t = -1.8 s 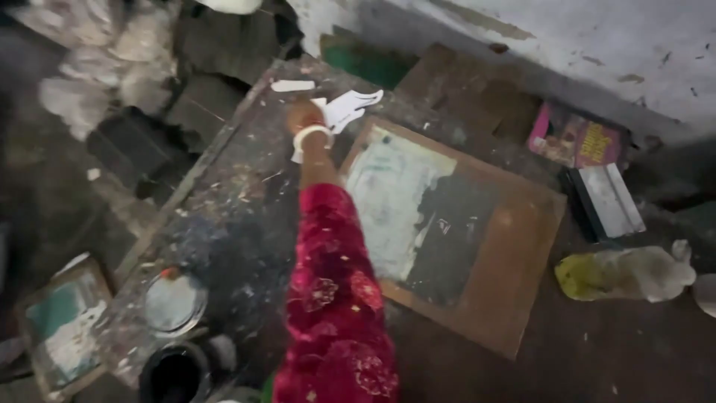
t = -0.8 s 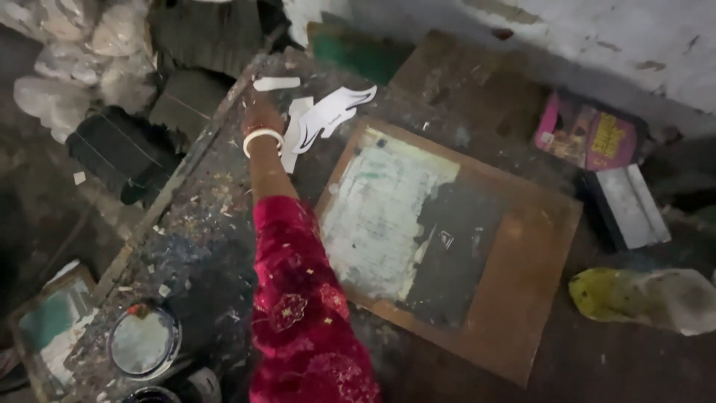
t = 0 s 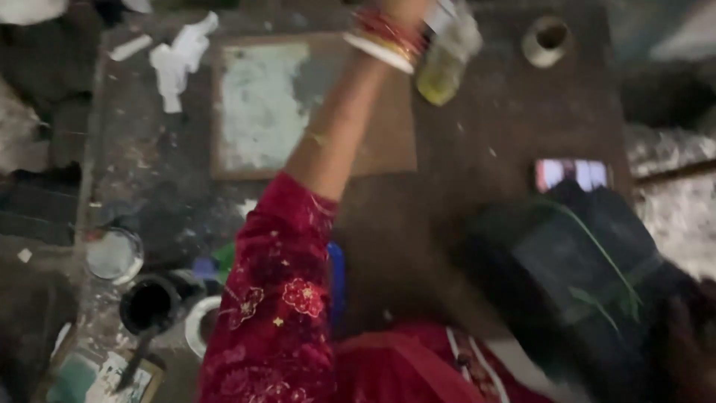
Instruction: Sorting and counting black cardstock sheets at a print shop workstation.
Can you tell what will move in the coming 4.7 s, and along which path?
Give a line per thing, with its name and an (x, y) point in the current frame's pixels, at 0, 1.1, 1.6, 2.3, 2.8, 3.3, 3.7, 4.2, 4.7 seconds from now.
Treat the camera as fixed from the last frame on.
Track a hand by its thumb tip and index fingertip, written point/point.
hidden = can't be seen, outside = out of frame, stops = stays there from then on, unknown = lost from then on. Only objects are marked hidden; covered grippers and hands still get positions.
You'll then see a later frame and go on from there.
stack of black sheets: (582, 285) (576, 305) (560, 307) (568, 309) (579, 315) (619, 336) (587, 307) (608, 313) (605, 330)
chalk-marked dark sheet: (599, 274) (586, 294) (570, 297) (578, 300) (589, 306) (634, 331) (599, 300) (628, 301) (620, 319)
green string: (610, 280) (589, 305) (582, 291) (595, 305) (613, 322) (629, 327) (612, 306) (613, 307) (541, 281)
small razor blade: hidden hidden (623, 286) (632, 285) (610, 280) (688, 301) (663, 305) (634, 310) (699, 373)
left hand: (461, 15)/(465, 1) (597, 267)/(589, 262) (596, 290)/(584, 289) (601, 297)/(591, 298) (605, 303)/(597, 302) (588, 290)/(590, 290) (607, 303)/(600, 294) (623, 310)/(625, 301) (568, 262)/(566, 255)
right hand: (684, 295)/(693, 283) (687, 303)/(691, 290) (628, 292)/(633, 279) (640, 295)/(641, 284) (624, 293)/(630, 282) (695, 315)/(696, 306) (683, 344)/(683, 337) (634, 322)/(651, 328) (696, 386)/(696, 388)

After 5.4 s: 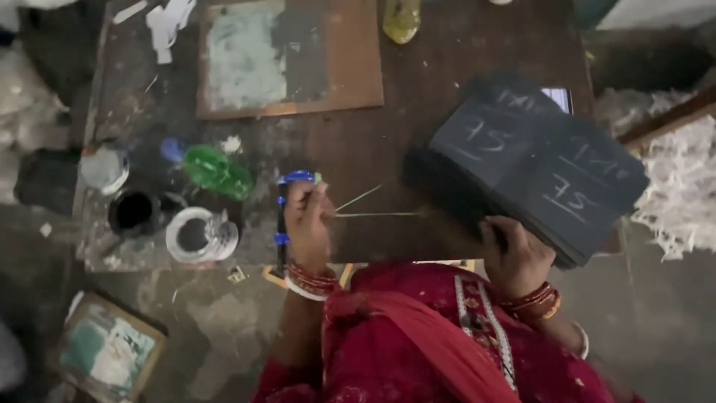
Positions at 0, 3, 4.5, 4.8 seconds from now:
stack of black sheets: (526, 174) (487, 161) (462, 185) (442, 185)
chalk-marked dark sheet: (537, 162) hidden (500, 171) (478, 173)
green string: (360, 206) (299, 285) hidden hidden
left hand: (320, 187)/(319, 192) (215, 260)/(204, 248) (468, 259)/(464, 249) (442, 258)/(436, 240)
right hand: (484, 225)/(491, 222) (527, 226)/(531, 222) (555, 214)/(543, 195) (497, 239)/(492, 216)

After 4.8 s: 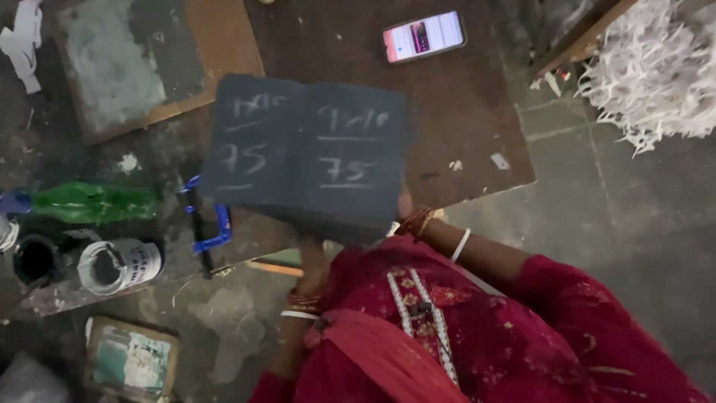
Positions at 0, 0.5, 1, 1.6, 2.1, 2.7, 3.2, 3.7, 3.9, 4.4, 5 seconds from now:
stack of black sheets: (308, 162) (202, 172) (190, 182) (124, 173) (129, 169) (126, 166) (94, 184) (97, 171) (95, 180) (124, 171) (112, 179)
chalk-marked dark sheet: (304, 148) (183, 159) (158, 169) outside (81, 51) (5, 108) stops
smartphone: (424, 36) (424, 36) (372, 19) (274, 28) stops
black cardstock sheet: hidden hidden hidden hidden (52, 193) (32, 192) (47, 154) outside (75, 177) (43, 193) (115, 103)
left hand: (328, 231)/(322, 215) (230, 217)/(231, 200) (136, 235)/(140, 221) (87, 227)/(50, 216) (77, 242)/(53, 229) (50, 189)/(65, 172) (49, 209)/(54, 178) (23, 201)/(63, 172) (12, 205)/(55, 171) (65, 205)/(65, 176) (62, 204)/(64, 179)
right hand: (371, 197)/(365, 176) (330, 178)/(322, 167) (371, 63)/(370, 52) (122, 139)/(128, 120) (183, 10)/outside (140, 152)/(143, 112) (176, 129)/(163, 97) (87, 110)/(66, 65) (162, 130)/(145, 100) (146, 137)/(139, 108) (223, 84)/(217, 56)

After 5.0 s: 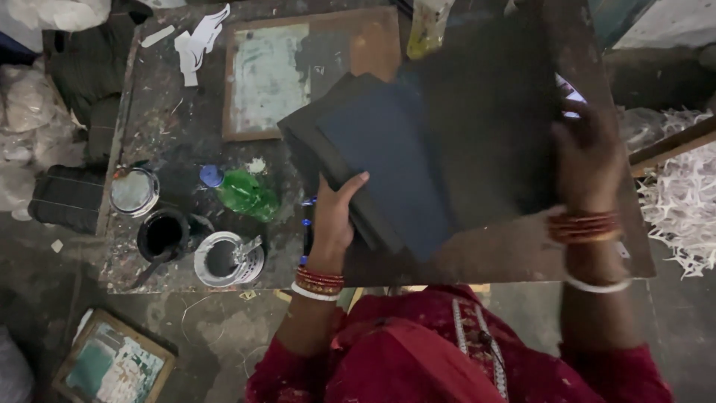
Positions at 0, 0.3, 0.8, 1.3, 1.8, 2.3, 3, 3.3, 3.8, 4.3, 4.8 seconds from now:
stack of black sheets: (367, 166) (389, 167) (376, 154) (366, 153) (361, 159) (378, 159) (380, 156) (364, 159) (381, 162) stops
black cardstock sheet: (487, 118) (516, 199) (516, 199) hidden hidden hidden hidden hidden hidden hidden hidden
black cardstock sheet: (386, 166) (408, 168) (464, 174) (527, 182) hidden hidden hidden hidden hidden hidden hidden
black cardstock sheet: hidden hidden (389, 153) (379, 148) (468, 122) (508, 190) hidden hidden hidden hidden hidden
black cardstock sheet: hidden hidden hidden hidden (375, 154) (393, 155) (509, 184) (509, 184) hidden hidden hidden
black cardstock sheet: hidden hidden hidden hidden hidden hidden (398, 153) (380, 137) (496, 199) (496, 199) hidden
black cardstock sheet: hidden hidden hidden hidden hidden hidden hidden hidden (394, 157) (489, 116) (514, 189)
left hand: (365, 175)/(343, 152) (364, 174)/(347, 151) (346, 170)/(343, 149) (355, 169)/(336, 147) (354, 172)/(339, 149) (363, 171)/(344, 150) (354, 168)/(340, 149) (357, 170)/(342, 149) (361, 172)/(346, 155) stops
right hand: (549, 132)/(557, 110) (498, 167)/(507, 153) (588, 151)/(585, 140) (434, 155)/(448, 131) (531, 148)/(547, 132) (474, 156)/(477, 143) (487, 154)/(488, 139) (434, 152)/(449, 126) (510, 156)/(522, 140) (566, 124)/(569, 111) (455, 138)/(460, 126)

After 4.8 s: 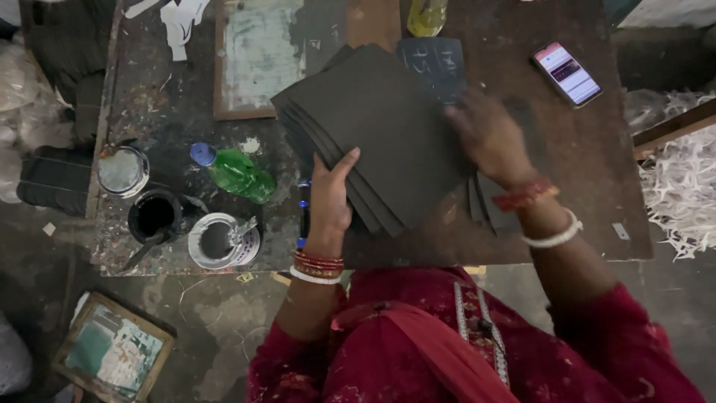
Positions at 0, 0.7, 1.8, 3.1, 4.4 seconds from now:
stack of black sheets: (375, 137) (378, 139) (350, 141) (381, 137) (373, 139)
left hand: (356, 154)/(335, 130) (356, 151)/(341, 131) (346, 152)/(336, 133) (353, 146)/(332, 126) (343, 140)/(327, 121)
right hand: (453, 114)/(459, 102) (506, 135)/(507, 118) (503, 106)/(506, 88) (510, 140)/(523, 125) (471, 103)/(469, 88)

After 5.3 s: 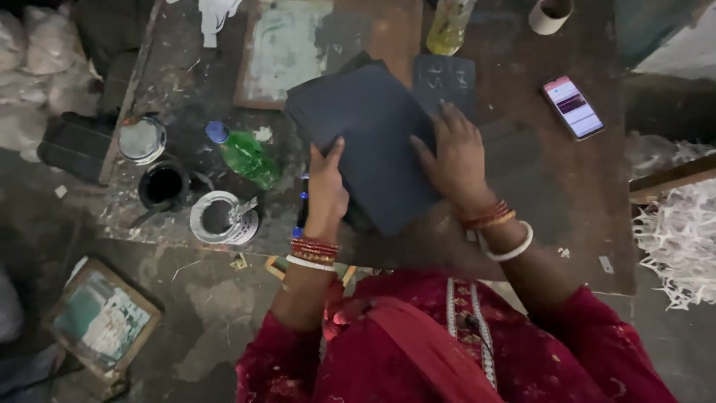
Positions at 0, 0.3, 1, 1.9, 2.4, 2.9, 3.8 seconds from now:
stack of black sheets: (367, 146) (369, 146) (355, 147) (369, 151) (366, 152) (378, 150) (347, 136)
left hand: (338, 141)/(331, 123) (334, 140)/(327, 122) (339, 143)/(327, 124) (334, 141)/(328, 127) (336, 142)/(332, 128) (339, 142)/(334, 126) (405, 178)/(410, 162)
right hand: (419, 142)/(426, 117) (551, 118)/(552, 99) (419, 149)/(426, 123) (547, 143)/(547, 122) (414, 140)/(421, 124) (489, 153)/(493, 140) (427, 198)/(426, 164)

